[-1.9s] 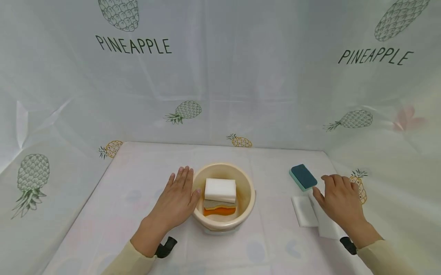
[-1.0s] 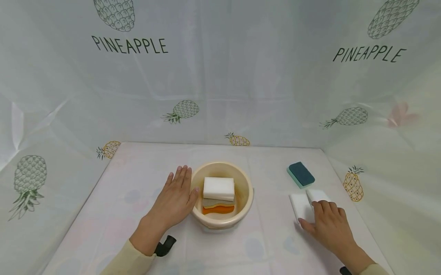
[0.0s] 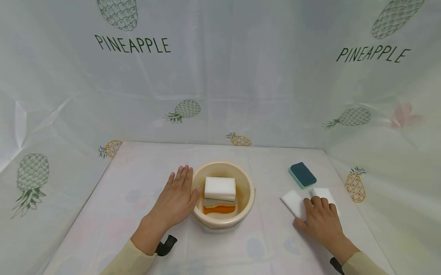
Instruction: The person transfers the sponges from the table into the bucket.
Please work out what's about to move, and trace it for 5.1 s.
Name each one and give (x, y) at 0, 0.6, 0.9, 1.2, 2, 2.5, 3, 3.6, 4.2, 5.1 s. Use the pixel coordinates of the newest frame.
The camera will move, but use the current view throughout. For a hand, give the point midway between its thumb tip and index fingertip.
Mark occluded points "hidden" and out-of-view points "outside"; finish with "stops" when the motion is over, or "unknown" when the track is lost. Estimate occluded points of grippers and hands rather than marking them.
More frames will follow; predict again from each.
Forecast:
white sponge: (296, 204) (284, 189) (280, 181) (274, 173) (254, 161) (231, 179) (222, 189) (222, 192) (220, 203) (219, 208)
right hand: (306, 216) (298, 198) (293, 188) (288, 179) (268, 166) (244, 183) (233, 192) (234, 195) (233, 200) (249, 188)

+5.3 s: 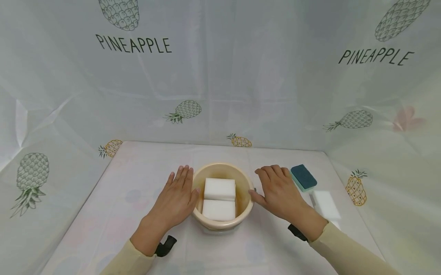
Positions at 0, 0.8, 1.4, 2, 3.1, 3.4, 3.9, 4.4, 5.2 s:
white sponge: (325, 205) (325, 205) (324, 204) (323, 202) (315, 174) (305, 170) (286, 166) (266, 163) (229, 182)
right hand: (256, 184) (322, 202) (337, 224) (337, 219) (329, 188) (319, 180) (301, 174) (280, 169) (243, 186)

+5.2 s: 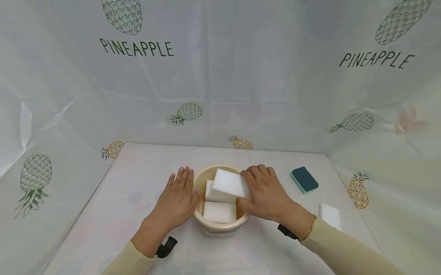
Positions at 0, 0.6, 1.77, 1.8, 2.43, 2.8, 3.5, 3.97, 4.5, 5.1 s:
white sponge: (230, 184) (223, 197) (220, 211) stops
white sponge: (331, 218) (331, 218) (331, 218) (331, 218) (331, 218) (331, 218) (325, 216) (307, 208) (284, 192) (272, 171)
right hand: (244, 188) (235, 201) (257, 181) (259, 181) (315, 209) (335, 232) (336, 233) (322, 224) (300, 200) (286, 176)

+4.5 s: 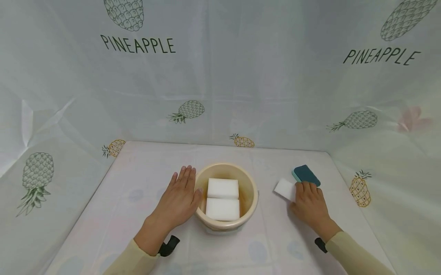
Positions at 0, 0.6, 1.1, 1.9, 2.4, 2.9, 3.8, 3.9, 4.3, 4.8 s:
white sponge: (288, 191) (276, 169) (259, 159) (229, 172) (225, 178) (223, 185) stops
right hand: (302, 198) (288, 174) (270, 163) (239, 175) (234, 179) (233, 180) (275, 160) (282, 161) (305, 168) (316, 184)

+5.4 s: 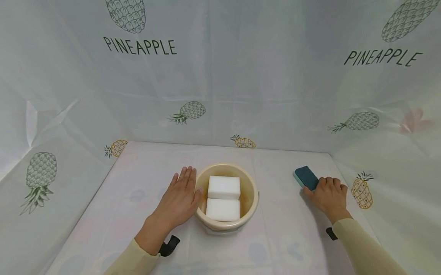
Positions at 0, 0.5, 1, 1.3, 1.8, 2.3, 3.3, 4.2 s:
teal scouring sponge: (306, 178) (306, 178) (304, 172) (298, 169) (286, 164) (264, 162) (230, 197) (226, 208)
right hand: (318, 191) (317, 189) (315, 182) (309, 178) (296, 170) (275, 166) (239, 200) (238, 200)

